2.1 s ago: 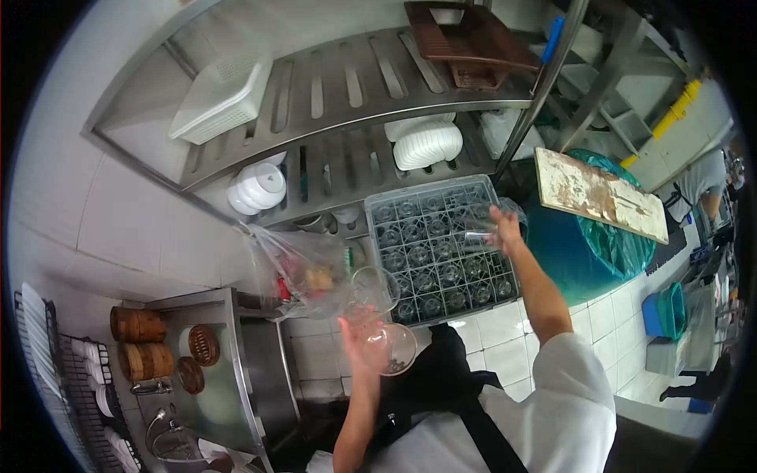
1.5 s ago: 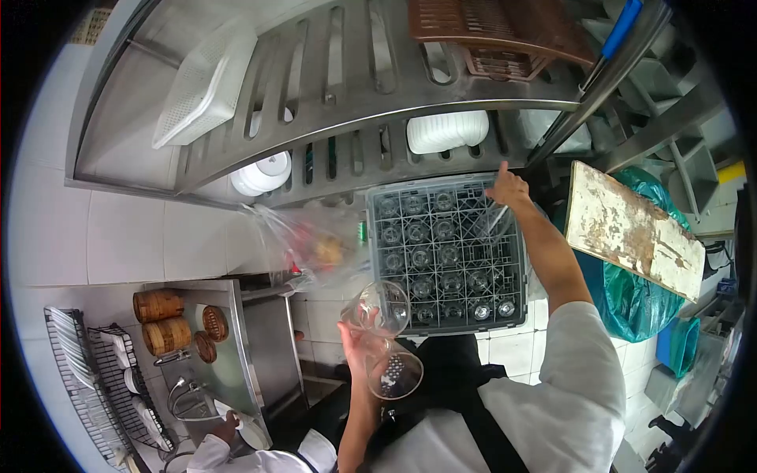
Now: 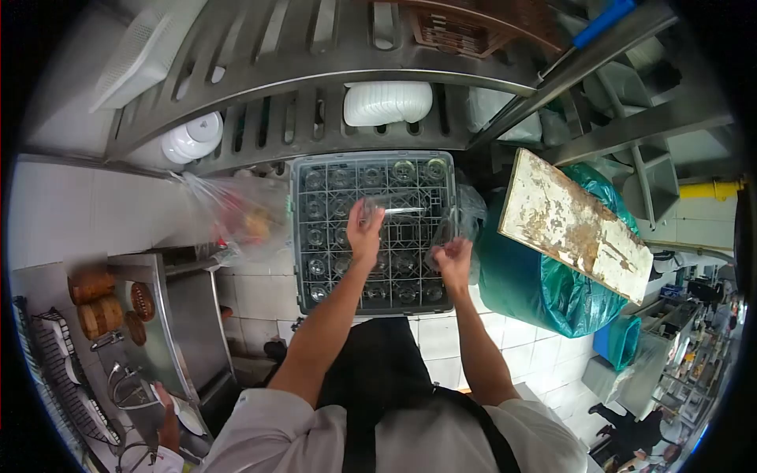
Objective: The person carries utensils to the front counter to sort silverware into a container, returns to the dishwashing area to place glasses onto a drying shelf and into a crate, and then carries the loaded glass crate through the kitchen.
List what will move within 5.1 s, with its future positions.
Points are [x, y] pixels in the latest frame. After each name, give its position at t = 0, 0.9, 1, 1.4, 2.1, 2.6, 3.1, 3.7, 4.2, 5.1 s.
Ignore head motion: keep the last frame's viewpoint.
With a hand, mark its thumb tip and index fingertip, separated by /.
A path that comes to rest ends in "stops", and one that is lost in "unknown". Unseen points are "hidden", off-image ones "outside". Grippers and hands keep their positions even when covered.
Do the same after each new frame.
left hand: [380, 211]/[369, 202] [265, 326]/[265, 325] [248, 355]/[252, 356] [173, 387]/[182, 385] unknown
right hand: [434, 250]/[452, 239] [350, 170]/[355, 167] [302, 173]/[316, 173] [121, 345]/[129, 337] unknown

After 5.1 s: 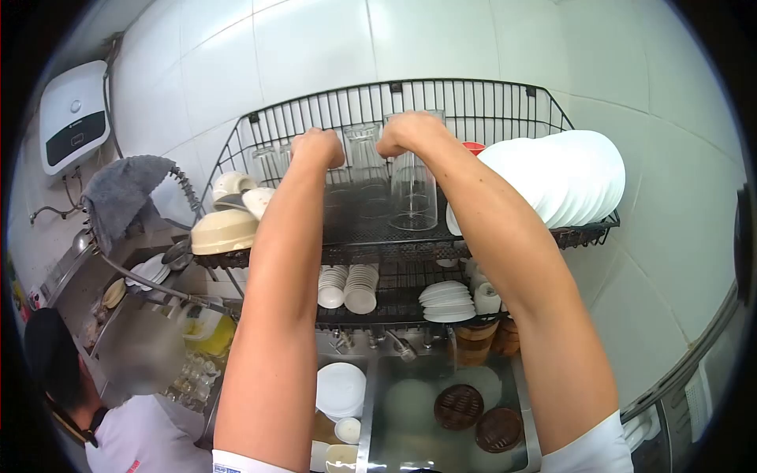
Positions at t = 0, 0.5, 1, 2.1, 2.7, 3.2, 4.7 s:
left hand: [328, 154]/[326, 146] [329, 152]/[322, 136] [326, 153]/[312, 133] unknown
right hand: [398, 148]/[403, 143] [413, 144]/[413, 146] [398, 154]/[416, 142] unknown

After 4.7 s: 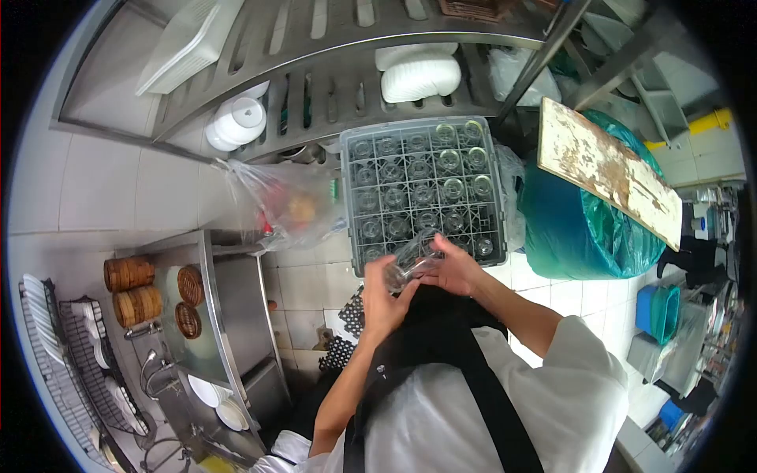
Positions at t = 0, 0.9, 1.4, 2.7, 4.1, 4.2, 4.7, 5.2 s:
tall clear glass: [413, 259] [491, 224] [483, 215] stops
clear drinking glass: hidden hidden [451, 221] [368, 158] [373, 156] stops
clear drinking glass: hidden hidden hidden hidden [415, 141] [404, 143] [413, 160] [409, 153]
left hand: [413, 283]/[394, 259] [349, 314]/[336, 303] [346, 352]/[349, 351] [334, 371]/[336, 368] [343, 348]/[344, 345] [339, 350]/[340, 347] [344, 356]/[346, 354] [335, 318]/[335, 315]
right hand: [438, 238]/[424, 248] [484, 230]/[495, 197] [457, 229]/[457, 216] [374, 168]/[382, 142] [413, 158]/[411, 135] [402, 161]/[405, 139] [414, 184]/[416, 165] [450, 261]/[455, 245]

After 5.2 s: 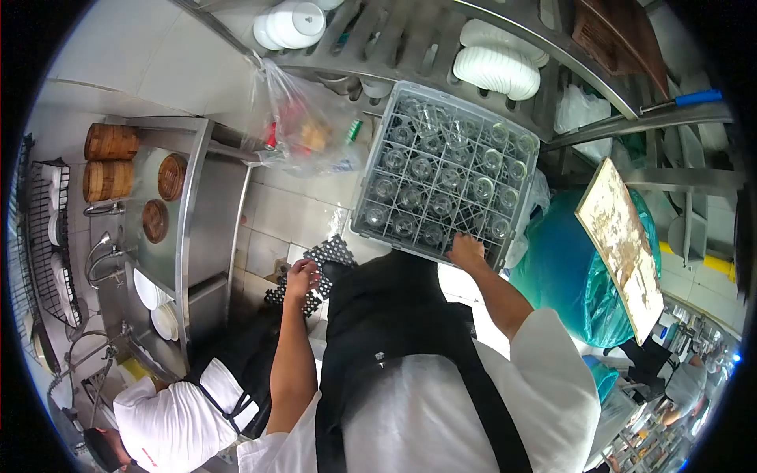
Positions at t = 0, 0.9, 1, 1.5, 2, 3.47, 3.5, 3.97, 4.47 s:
clear drinking glass: [461, 246] [416, 141] [411, 154] hidden hidden hidden hidden hidden hidden
left hand: [313, 264]/[313, 261] [300, 305]/[302, 300] [301, 307]/[302, 301] [256, 318]/[261, 316] [64, 336]/[65, 331] unknown
right hand: [449, 255]/[460, 241] [404, 164]/[425, 142] [405, 165]/[426, 143] [379, 159]/[397, 140] [62, 252]/[62, 244] unknown

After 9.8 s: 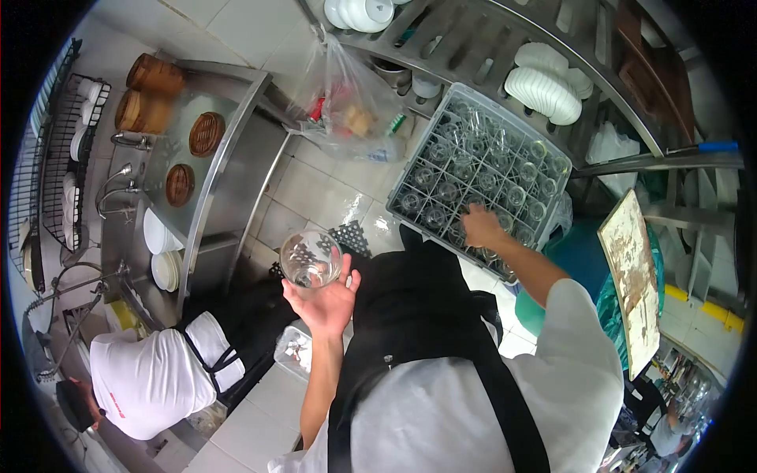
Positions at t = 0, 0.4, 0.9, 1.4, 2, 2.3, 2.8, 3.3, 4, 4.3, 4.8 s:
tall clear glass: [311, 260] [303, 252] [303, 255] [389, 212] hidden hidden hidden hidden hidden hidden hidden
clear drinking glass: [473, 209] [509, 159] [487, 155] [480, 172] hidden hidden hidden hidden hidden hidden hidden
clear drinking glass: hidden hidden hidden hidden hidden hidden hidden [453, 197] [455, 174] [453, 173] [454, 187]
left hand: [283, 283]/[316, 252] [276, 277]/[311, 240] [270, 276]/[304, 246] [347, 221]/[391, 224] [330, 270]/[335, 267] [330, 278]/[332, 285] [331, 291]/[334, 288] [340, 285]/[342, 285] [340, 285]/[342, 286] [334, 295]/[337, 293] [335, 289]/[338, 288]
right hand: [473, 238]/[470, 221] [502, 177]/[508, 156] [477, 174]/[502, 160] [391, 239]/[384, 189] [469, 252]/[472, 213] [459, 247]/[467, 225] [478, 212]/[478, 195] [480, 217]/[480, 202] [451, 192]/[463, 166] [444, 189]/[466, 172] [439, 229]/[436, 215]

